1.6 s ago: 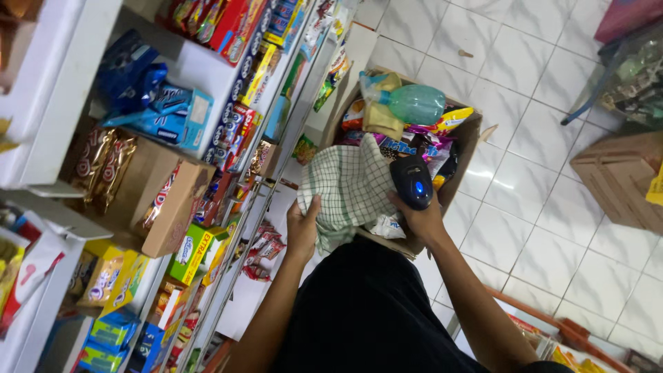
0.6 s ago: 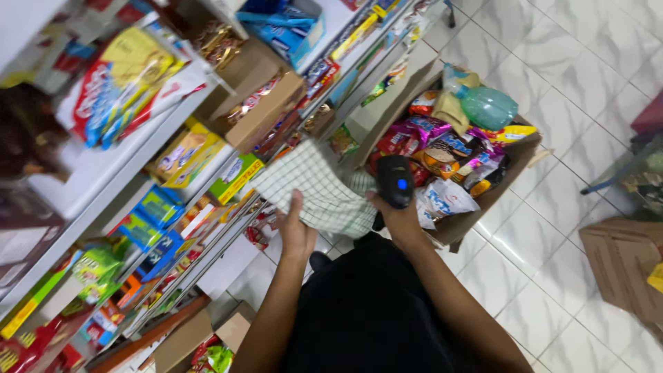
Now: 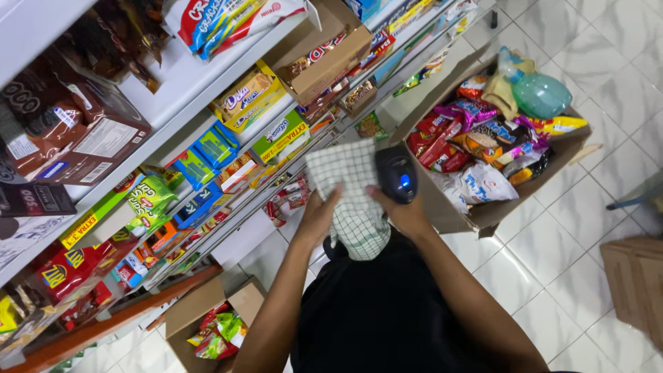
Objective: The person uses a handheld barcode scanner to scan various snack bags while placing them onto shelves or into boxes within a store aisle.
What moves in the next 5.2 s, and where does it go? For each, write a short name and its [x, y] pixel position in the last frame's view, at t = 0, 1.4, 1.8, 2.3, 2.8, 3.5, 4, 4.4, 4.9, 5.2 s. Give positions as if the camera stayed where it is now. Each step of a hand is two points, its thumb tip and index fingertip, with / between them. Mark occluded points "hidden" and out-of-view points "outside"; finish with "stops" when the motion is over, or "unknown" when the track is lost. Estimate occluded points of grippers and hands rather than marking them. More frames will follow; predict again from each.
black handheld barcode scanner: [397, 174] [570, 204] [588, 174] [492, 140] [488, 164] [510, 175] [478, 169] [474, 116] [457, 133] [448, 129]
white and green checkered cloth: [350, 197] [486, 205] [510, 175] [447, 165] [433, 185] [442, 176] [423, 193] [426, 126] [419, 121] [417, 116]
dark brown and orange TicTac snack bag: [491, 139] [493, 134] [466, 147] [422, 165] [403, 170] [394, 161] [373, 164] [379, 169] [391, 147] [391, 151]
left hand: [342, 189]/[348, 181] [487, 149]/[490, 136] [454, 143]/[463, 132] [416, 163]/[428, 166] [388, 168]/[402, 153] [400, 166]/[412, 170] [379, 172]/[386, 172] [352, 165]/[367, 159] [373, 166]/[391, 160] [382, 177]/[368, 150]
right hand: [370, 190]/[378, 180] [537, 202]/[545, 198] [544, 170]/[547, 176] [466, 156]/[477, 150] [459, 174]/[468, 173] [470, 178]/[481, 173] [458, 183]/[465, 175] [450, 125]/[456, 123] [432, 149]/[436, 143] [419, 153]/[428, 134]

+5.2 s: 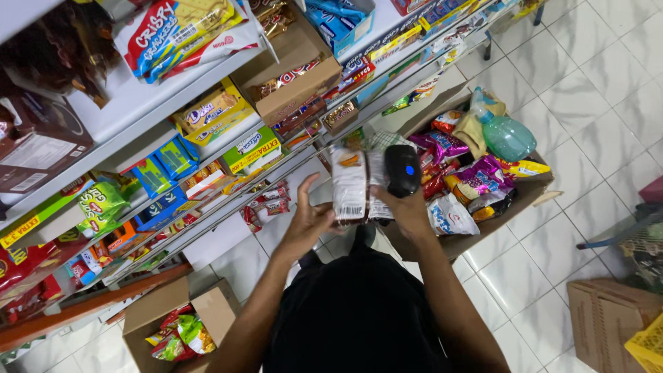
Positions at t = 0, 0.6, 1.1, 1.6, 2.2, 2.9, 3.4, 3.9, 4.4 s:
black handheld barcode scanner: [402, 170] [300, 234] [245, 275] [260, 228] [434, 120] hidden hidden hidden hidden
white and green checkered cloth: [381, 151] [386, 165] stops
dark brown and orange TicTac snack bag: [351, 182] [234, 214] [174, 244] [180, 234] [318, 130] hidden hidden hidden hidden
left hand: [331, 211]/[322, 181] [264, 237]/[252, 214] [218, 266]/[204, 242] [238, 297]/[226, 254] [279, 142]/[289, 120] unknown
right hand: [372, 190]/[383, 172] [288, 261]/[301, 258] [239, 305]/[256, 298] [234, 258]/[245, 222] [384, 149]/[389, 104] unknown

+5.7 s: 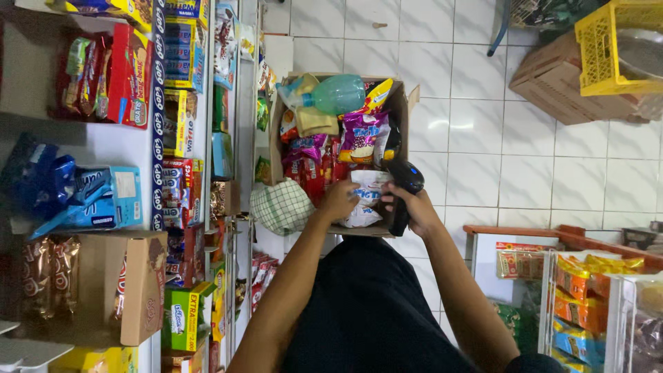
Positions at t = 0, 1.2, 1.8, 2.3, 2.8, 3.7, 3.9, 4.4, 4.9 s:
black handheld barcode scanner: [404, 178] [312, 205] [278, 274] outside outside outside outside outside outside
white TicTac snack bag: [367, 197] [272, 240] [248, 324] outside outside outside outside outside outside
left hand: [360, 198]/[361, 187] [269, 253]/[236, 238] [239, 350]/[209, 342] outside outside outside outside outside outside
right hand: [391, 187]/[388, 183] [309, 241]/[304, 212] [281, 310]/[271, 283] outside outside outside outside outside outside

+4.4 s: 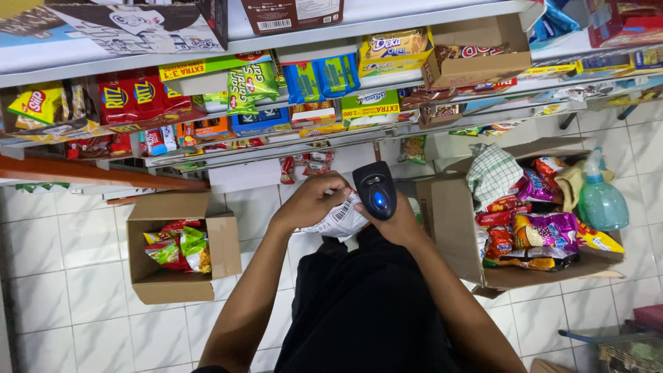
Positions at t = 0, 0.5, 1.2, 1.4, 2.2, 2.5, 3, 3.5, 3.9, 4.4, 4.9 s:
black handheld barcode scanner: [375, 191] [388, 183] [400, 176] [397, 187] [427, 187] [496, 175] outside hidden hidden hidden hidden
white TicTac snack bag: [340, 216] [352, 210] [360, 212] [356, 207] [380, 190] [448, 170] outside hidden hidden hidden hidden
left hand: [350, 193]/[346, 196] [354, 197]/[354, 191] [359, 203]/[355, 206] [349, 189]/[347, 193] [366, 195]/[367, 192] [453, 238]/[461, 233] outside unknown
right hand: [355, 209]/[363, 197] [365, 199]/[373, 188] [374, 197]/[379, 188] [380, 207]/[384, 192] [404, 202]/[404, 193] [464, 188]/[458, 178] outside unknown

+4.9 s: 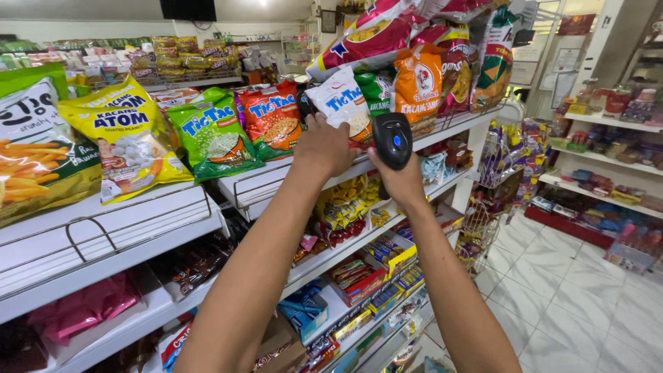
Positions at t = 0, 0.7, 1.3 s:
black handheld barcode scanner: [393, 140] [464, 331] outside
left hand: [361, 151]/[343, 125] [413, 353]/[414, 338] outside
right hand: [370, 153]/[375, 148] [438, 340]/[439, 322] outside

